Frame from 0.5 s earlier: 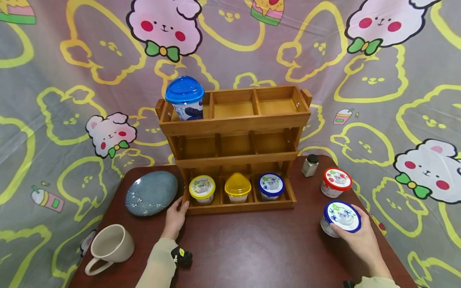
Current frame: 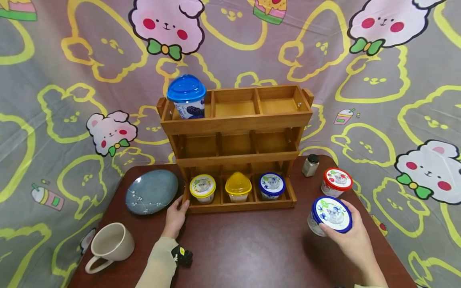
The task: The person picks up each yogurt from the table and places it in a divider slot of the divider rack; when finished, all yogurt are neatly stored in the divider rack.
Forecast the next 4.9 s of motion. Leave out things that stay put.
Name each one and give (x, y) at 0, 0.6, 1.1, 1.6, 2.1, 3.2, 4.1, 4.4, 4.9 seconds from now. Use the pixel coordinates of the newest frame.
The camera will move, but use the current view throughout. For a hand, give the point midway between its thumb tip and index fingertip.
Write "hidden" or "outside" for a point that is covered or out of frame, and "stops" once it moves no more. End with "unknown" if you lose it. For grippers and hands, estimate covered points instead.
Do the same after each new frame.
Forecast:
round yogurt cup with dark blue rimmed lid: (329, 217) (340, 168) (302, 96) (247, 79) (235, 93) (238, 98) stops
right hand: (334, 212) (343, 162) (303, 89) (246, 69) (233, 84) (237, 91) (289, 80) (330, 105) (353, 157)

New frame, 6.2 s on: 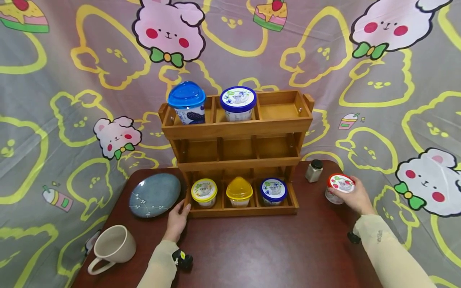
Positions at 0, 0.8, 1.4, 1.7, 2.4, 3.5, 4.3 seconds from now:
round yogurt cup with red rimmed lid: (339, 188) (339, 189) (339, 188) (338, 189) (346, 182) (286, 90) (280, 101)
right hand: (342, 183) (342, 186) (342, 186) (342, 187) (351, 178) (295, 81) (286, 92)

